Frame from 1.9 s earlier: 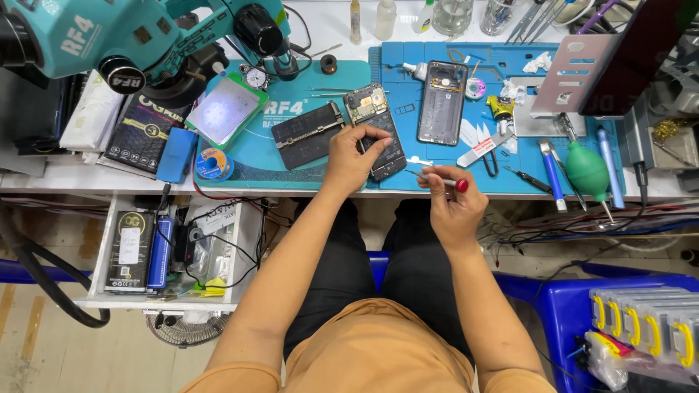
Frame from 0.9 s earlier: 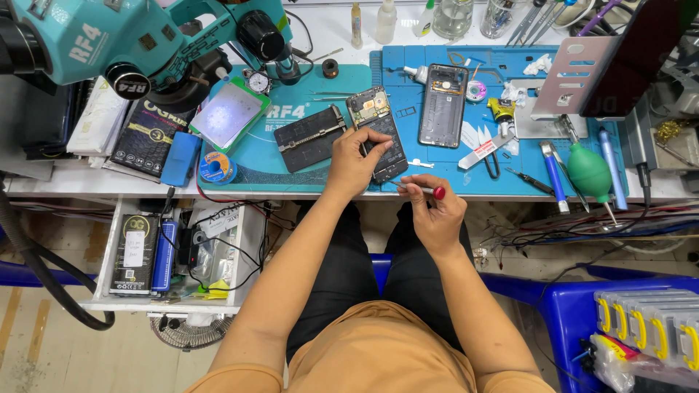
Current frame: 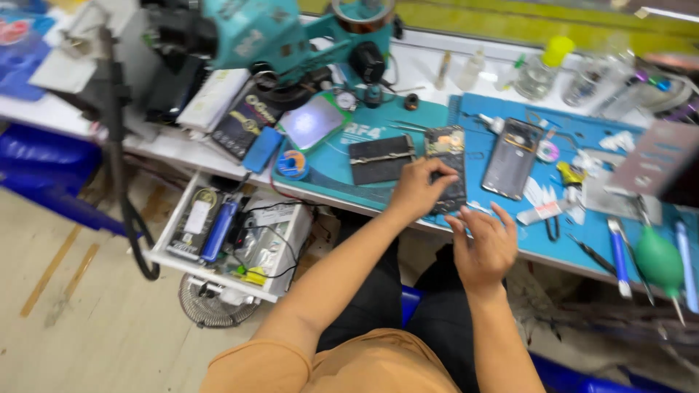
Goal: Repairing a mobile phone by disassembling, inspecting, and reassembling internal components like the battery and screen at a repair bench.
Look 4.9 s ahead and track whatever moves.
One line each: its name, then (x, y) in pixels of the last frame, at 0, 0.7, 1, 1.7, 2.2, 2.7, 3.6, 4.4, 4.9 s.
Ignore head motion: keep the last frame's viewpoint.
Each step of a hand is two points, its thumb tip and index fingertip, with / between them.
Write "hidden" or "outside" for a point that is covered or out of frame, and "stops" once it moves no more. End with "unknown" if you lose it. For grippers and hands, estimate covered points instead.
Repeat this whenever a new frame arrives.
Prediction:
opened phone with exposed battery and board: (446, 169) (444, 167) (450, 177) (454, 182) stops
silver screwdriver with red cap: (463, 224) (496, 217) (510, 214) (505, 199) (510, 201) (505, 238) (503, 230) stops
left hand: (454, 179)/(454, 174) (453, 175)/(453, 174) (456, 174)/(460, 177) (451, 170)/(455, 185) (462, 184)/(468, 184) (460, 189)/(470, 165) (460, 192)/(469, 166) (460, 194)/(469, 165) (463, 212)/(473, 169)
right hand: (449, 217)/(462, 207) (447, 217)/(462, 194) (505, 213)/(537, 203) (497, 197)/(524, 187) (506, 198)/(540, 186) (500, 234)/(527, 224) (504, 230)/(535, 208) (506, 224)/(521, 205) (504, 226)/(522, 206)

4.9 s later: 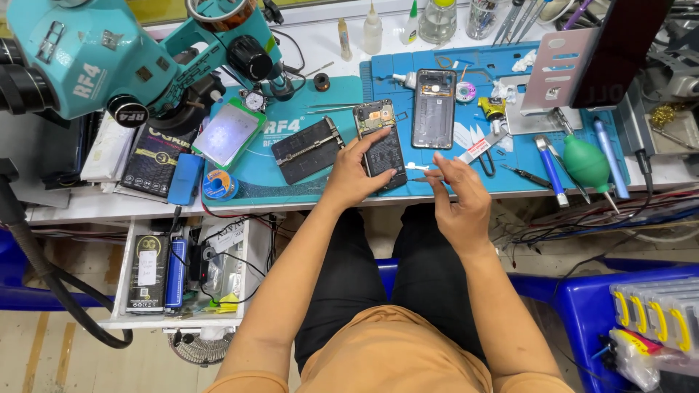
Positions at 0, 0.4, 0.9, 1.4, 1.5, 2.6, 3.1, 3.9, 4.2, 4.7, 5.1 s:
opened phone with exposed battery and board: (380, 145) (370, 138) (368, 137) (360, 133) (361, 132) (365, 139) (381, 122) (387, 118) (382, 124) stops
silver screwdriver with red cap: (433, 179) (454, 174) (418, 162) (413, 162) (412, 160) hidden hidden (419, 149) (403, 165) stops
left hand: (394, 174)/(389, 130) (387, 163)/(374, 115) (381, 159)/(341, 99) (385, 165)/(348, 110) (385, 165)/(347, 109) (373, 187)/(345, 123) (377, 176)/(366, 120) (394, 162)/(373, 116) (395, 165)/(374, 120) (395, 166)/(378, 122) (395, 165)/(379, 125)
right hand: (431, 177)/(437, 153) (464, 165)/(478, 136) (402, 158)/(398, 152) (399, 159)/(393, 158) (399, 160)/(391, 158) unknown

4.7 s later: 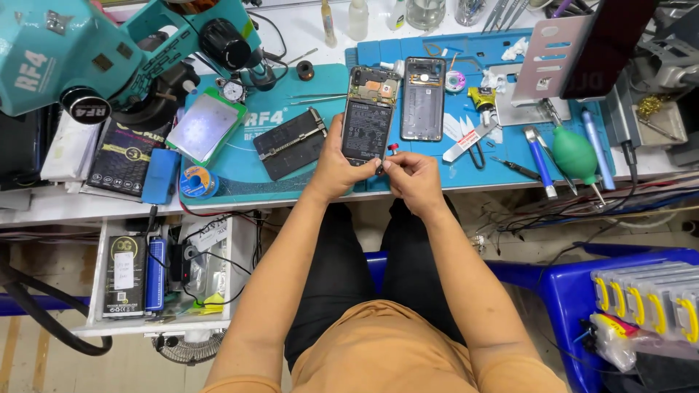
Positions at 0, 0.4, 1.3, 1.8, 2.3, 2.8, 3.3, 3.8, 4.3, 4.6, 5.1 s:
opened phone with exposed battery and board: (369, 116) (369, 118) (368, 129) (364, 134) (372, 134) (373, 133) (376, 134) (375, 134) (378, 137) (380, 140) (385, 146)
silver screwdriver with red cap: (389, 158) (389, 157) (457, 124) (438, 125) (436, 133) (429, 135) (430, 135) (425, 140) (436, 141) (444, 135) (433, 122)
left hand: (381, 160)/(362, 114) (381, 159)/(363, 117) (372, 137)/(331, 89) (369, 136)/(374, 124) (370, 133)/(379, 128) (374, 134)/(378, 133) (372, 134)/(376, 135) (373, 134)/(376, 134) (383, 141)/(384, 138) (385, 145)/(357, 93) (386, 152)/(357, 92)
right hand: (385, 164)/(382, 161) (385, 162)/(380, 157) (465, 124)/(478, 101) (445, 121)/(460, 100) (447, 130)/(462, 108) (442, 133)/(454, 110) (441, 134)/(453, 110) (436, 134)/(444, 133) (444, 134)/(453, 127) (451, 130)/(459, 121) (443, 119)/(445, 110)

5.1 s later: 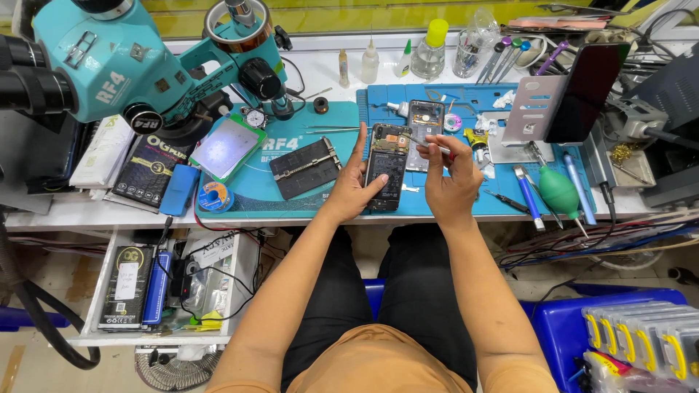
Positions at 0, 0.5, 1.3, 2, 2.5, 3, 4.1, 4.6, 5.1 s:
opened phone with exposed battery and board: (386, 167) (387, 179) (385, 182) (386, 182) (382, 171) (381, 168) (384, 170) (386, 173) (387, 175)
silver screwdriver with red cap: (428, 147) (437, 154) (442, 156) (428, 140) (446, 139) (458, 161) (434, 162) (433, 162) (429, 165)
left hand: (386, 173)/(363, 119) (391, 187)/(388, 156) (387, 182)/(386, 158) (388, 182)/(388, 157) (383, 173)/(380, 149) (377, 168)/(353, 125) (384, 168)/(383, 164) (387, 172)/(386, 170) (389, 179)/(388, 175)
right hand: (437, 145)/(439, 137) (423, 139)/(433, 119) (426, 141)/(433, 126) (427, 137)/(437, 117) (451, 137)/(459, 120) (469, 156)/(473, 148) (446, 153)/(452, 144) (436, 155)/(449, 136) (432, 157)/(453, 132)

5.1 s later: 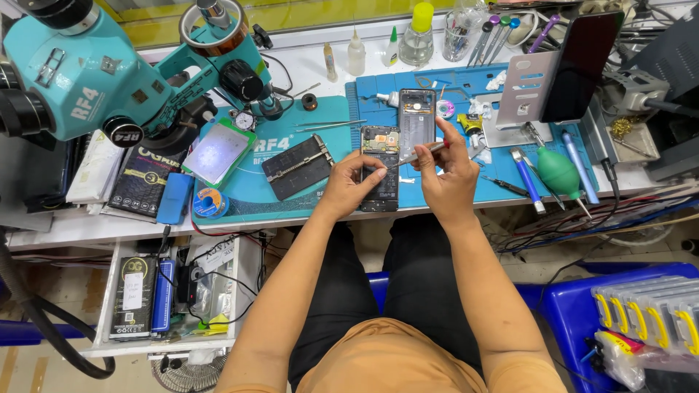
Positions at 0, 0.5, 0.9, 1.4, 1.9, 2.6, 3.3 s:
silver screwdriver with red cap: (419, 155) (417, 141) (405, 133) (409, 132) (412, 130) (461, 144) (439, 144)
left hand: (381, 172)/(381, 168) (378, 176)/(366, 124) (377, 177)/(363, 126) (378, 179)/(360, 121) (378, 178)/(359, 118) (369, 165)/(336, 116) (373, 161)/(375, 149)
right hand: (422, 147)/(440, 120) (414, 138)/(422, 125) (403, 135)/(404, 109) (404, 123)/(405, 107) (412, 122)/(413, 103) (472, 133)/(471, 123) (453, 136)/(457, 124)

